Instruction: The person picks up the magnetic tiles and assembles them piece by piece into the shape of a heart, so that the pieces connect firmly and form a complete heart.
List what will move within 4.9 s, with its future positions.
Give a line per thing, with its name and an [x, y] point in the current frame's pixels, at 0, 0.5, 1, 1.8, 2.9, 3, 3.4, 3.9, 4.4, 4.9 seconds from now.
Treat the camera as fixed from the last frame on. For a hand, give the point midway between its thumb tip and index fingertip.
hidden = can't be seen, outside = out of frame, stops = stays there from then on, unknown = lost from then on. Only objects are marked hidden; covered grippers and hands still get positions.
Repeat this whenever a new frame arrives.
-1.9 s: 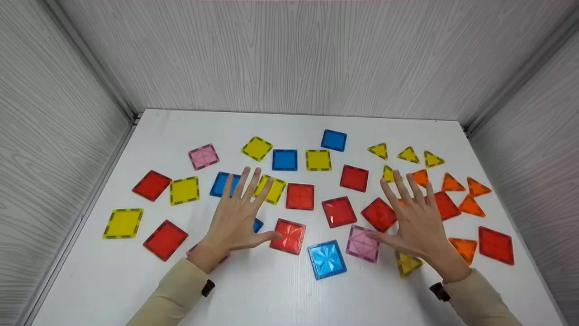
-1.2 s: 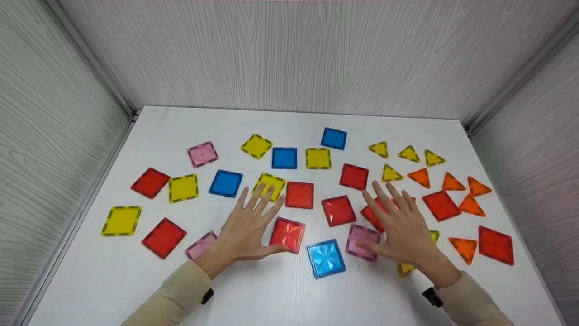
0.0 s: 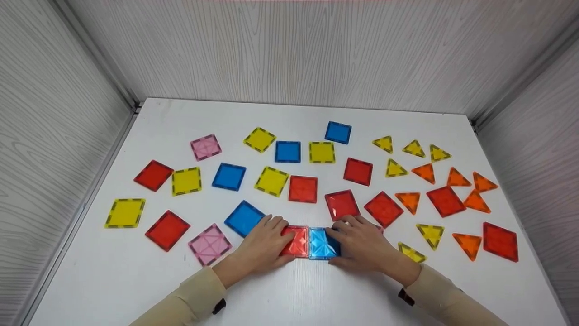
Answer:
red square magnetic tile: [303, 189] [303, 189] [297, 207] stops
red square magnetic tile: [342, 206] [342, 206] [342, 206] [339, 203] [326, 209] stops
pink square magnetic tile: [366, 237] [366, 237] [366, 237] [366, 237] [366, 237] [366, 237] [365, 236] [359, 220] [333, 190] [327, 188]
left hand: [292, 240] [304, 205] [302, 226] stops
right hand: [323, 242] [324, 243] [326, 242] [335, 199] [352, 212] [357, 219] [361, 233] [356, 210] [331, 183] [325, 181]

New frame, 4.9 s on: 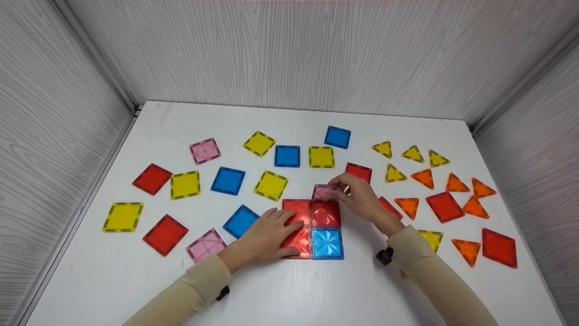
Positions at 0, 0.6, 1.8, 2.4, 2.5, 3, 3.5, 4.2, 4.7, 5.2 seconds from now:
red square magnetic tile: [296, 243] [296, 243] [296, 243] [296, 243] [296, 243] [296, 243] [296, 243] [296, 243] [293, 242] [285, 229]
blue square magnetic tile: [327, 244] [327, 244] [327, 244] [327, 244] [327, 244] [327, 244] [327, 244] [327, 244] [325, 246] [312, 246]
pink square magnetic tile: [327, 193] [327, 193] [328, 193] [329, 193] [329, 193] [329, 193] [330, 193] [330, 193] [331, 195] [338, 203]
yellow square magnetic tile: [271, 186] [272, 186] [298, 192] [299, 192] [299, 192] [299, 192] [299, 192] [299, 192] [302, 191] [314, 187]
blue square magnetic tile: [242, 223] [242, 223] [242, 223] [242, 223] [242, 223] [247, 223] [258, 215] [281, 208] [283, 201] [295, 187]
left hand: [298, 229] [276, 182] [301, 185] [272, 193] [263, 199] [251, 215] [260, 203] [281, 193] [284, 192] [293, 180]
right hand: [325, 185] [331, 187] [330, 186] [330, 187] [330, 187] [331, 187] [331, 187] [330, 188] [332, 190] [340, 200]

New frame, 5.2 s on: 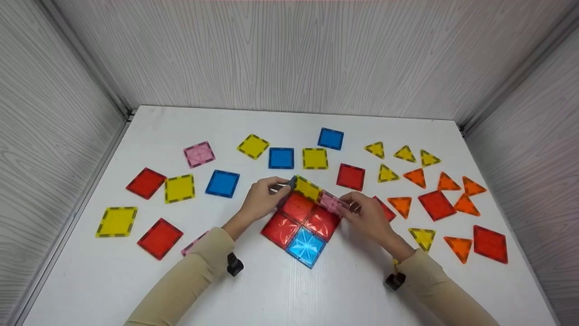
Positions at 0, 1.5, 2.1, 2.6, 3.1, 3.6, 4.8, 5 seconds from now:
red square magnetic tile: [280, 230] [278, 229] [278, 229] [278, 229] [278, 229] [278, 221] [280, 211] [280, 211]
blue square magnetic tile: [307, 246] [305, 246] [305, 246] [305, 246] [305, 247] [294, 246] [285, 239] [285, 239]
red square magnetic tile: [322, 223] [322, 223] [322, 223] [322, 223] [322, 223] [320, 231] [314, 235] [314, 235]
pink square magnetic tile: [332, 204] [332, 205] [333, 205] [332, 205] [333, 205] [335, 216] [334, 228] [334, 228]
yellow square magnetic tile: [308, 188] [309, 188] [309, 188] [309, 188] [309, 188] [319, 192] [325, 198] [325, 198]
blue square magnetic tile: [289, 188] [287, 191] [287, 191] [287, 191] [288, 189] [297, 187] [307, 186] [307, 186]
blue square magnetic tile: [223, 184] [227, 183] [248, 196] [267, 213] [271, 208] [272, 199] [278, 189] [278, 189]
pink square magnetic tile: [196, 246] [196, 246] [196, 246] [196, 246] [196, 246] [196, 246] [196, 246] [204, 256]
left hand: [287, 181] [228, 178] [247, 189] [262, 204] [262, 209] [262, 193] [222, 237] [214, 244]
right hand: [333, 201] [334, 199] [334, 199] [333, 199] [330, 196] [331, 208] [329, 221] [329, 221]

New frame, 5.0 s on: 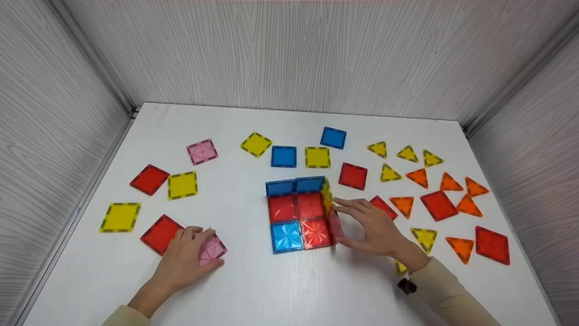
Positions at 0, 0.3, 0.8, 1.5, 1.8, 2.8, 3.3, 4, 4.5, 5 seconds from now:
pink square magnetic tile: [209, 249] [218, 239] [248, 213] [266, 204] [267, 198] [270, 194] stops
red square magnetic tile: [162, 235] [162, 235] [162, 235] [162, 235] [162, 235] [162, 235] [167, 233] [195, 223] [239, 218] [261, 222]
left hand: [216, 240] [221, 232] [247, 200] [264, 189] [266, 187] [202, 214] [181, 229] [201, 213] [240, 202] [260, 204]

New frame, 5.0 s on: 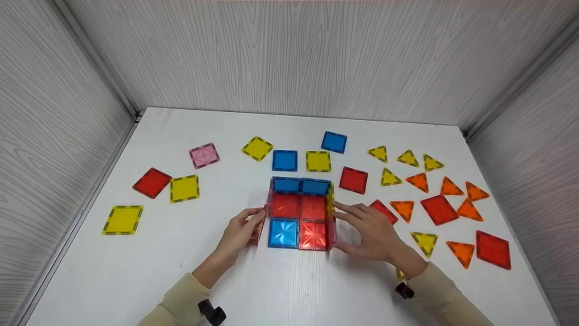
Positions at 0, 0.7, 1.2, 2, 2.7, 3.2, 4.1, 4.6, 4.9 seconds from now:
red square magnetic tile: [285, 206] [285, 206] [287, 204] [303, 205] [307, 208] stops
blue square magnetic tile: [283, 234] [283, 234] [282, 231] [276, 211] stops
red square magnetic tile: [313, 207] [313, 207] [315, 210] [310, 228] stops
red square magnetic tile: [313, 235] [313, 235] [311, 237] [282, 235] stops
pink square magnetic tile: [332, 233] [332, 233] [330, 235] [288, 248] [280, 246] stops
yellow square magnetic tile: [331, 201] [331, 201] [333, 203] [319, 239] [313, 246] stops
blue square magnetic tile: [316, 187] [316, 187] [318, 189] [320, 189] [325, 194] stops
blue square magnetic tile: [287, 185] [287, 185] [290, 183] [329, 215] [328, 222] stops
pink square magnetic tile: [271, 197] [271, 197] [273, 193] [300, 185] [308, 187] stops
red square magnetic tile: [261, 225] [268, 227] [267, 223] [274, 190] [280, 188] stops
yellow square magnetic tile: [185, 188] [185, 188] [185, 188] [185, 188] [185, 188] [186, 187] [201, 193] [236, 201] [252, 204]
left hand: [261, 208] [267, 217] [264, 213] [264, 181] [248, 178] [201, 179] [206, 187] [240, 185] [253, 186]
right hand: [328, 226] [327, 209] [325, 191] [330, 229] [324, 231] stops

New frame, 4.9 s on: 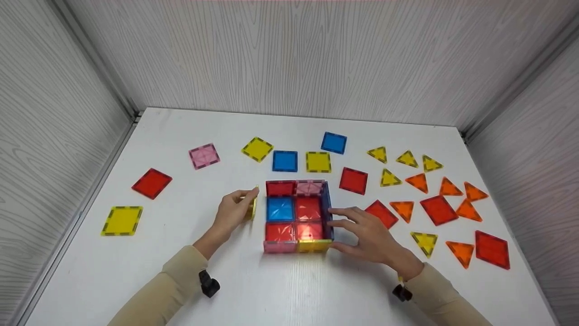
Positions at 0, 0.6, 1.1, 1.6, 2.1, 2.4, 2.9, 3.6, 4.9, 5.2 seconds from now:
yellow square magnetic tile: [253, 205] [263, 202] stops
yellow square magnetic tile: [121, 221] [121, 221] [121, 221] [125, 219] [130, 217] [159, 213] [217, 218] [262, 230] stops
left hand: [253, 187] [258, 188] [188, 190] [136, 204] [136, 207] [164, 202] [218, 203] [261, 215] [172, 178] [154, 179]

